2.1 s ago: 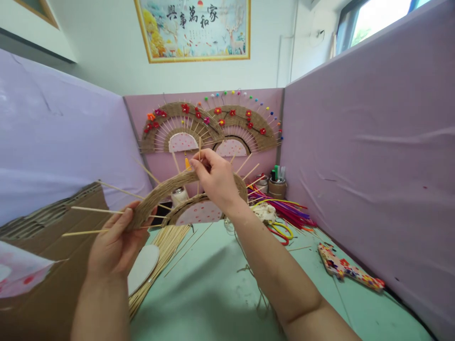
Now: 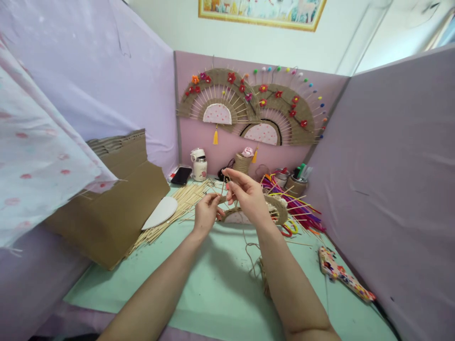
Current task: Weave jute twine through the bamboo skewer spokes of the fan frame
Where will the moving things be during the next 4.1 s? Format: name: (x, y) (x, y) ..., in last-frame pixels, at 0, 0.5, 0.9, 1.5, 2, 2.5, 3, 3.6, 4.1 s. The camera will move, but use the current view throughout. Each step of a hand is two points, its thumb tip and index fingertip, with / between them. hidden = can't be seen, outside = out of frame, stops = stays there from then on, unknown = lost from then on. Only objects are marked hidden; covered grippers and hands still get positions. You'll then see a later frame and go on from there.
semicircular fan frame with bamboo spokes: (240, 209) (244, 206) (245, 205) (248, 203) (252, 204) stops
jute twine bundle: (262, 271) (268, 275) (270, 276) (270, 276) (271, 275) (276, 274) (276, 274) (273, 275) (269, 275)
left hand: (222, 195)/(222, 197) (222, 194)/(222, 196) (222, 194)/(221, 195) (227, 198)/(221, 184) (247, 186)/(249, 186) (248, 187)/(249, 188) (247, 186)/(248, 187) (248, 186)/(248, 186) (251, 184)/(249, 169)
right hand: (231, 182)/(226, 171) (264, 183)/(255, 177) (260, 180)/(262, 176) (261, 179)/(257, 181) (261, 178)/(257, 180) (268, 179)/(267, 176) (279, 171)/(278, 165) (286, 178)/(281, 181) (276, 185)/(277, 185)

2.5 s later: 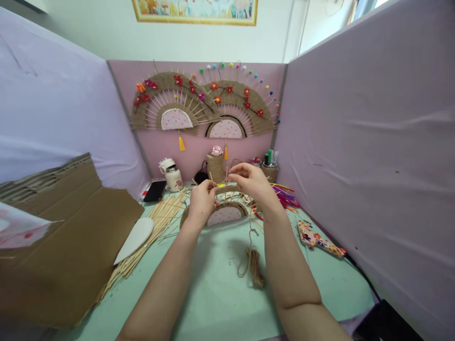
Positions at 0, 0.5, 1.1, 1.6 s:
left hand: (217, 188)/(218, 189) (216, 187)/(218, 188) (217, 187)/(217, 186) (217, 185)/(212, 170)
right hand: (230, 176)/(230, 173) (238, 166)/(238, 160) (249, 170)/(247, 173) (245, 179)/(246, 178)

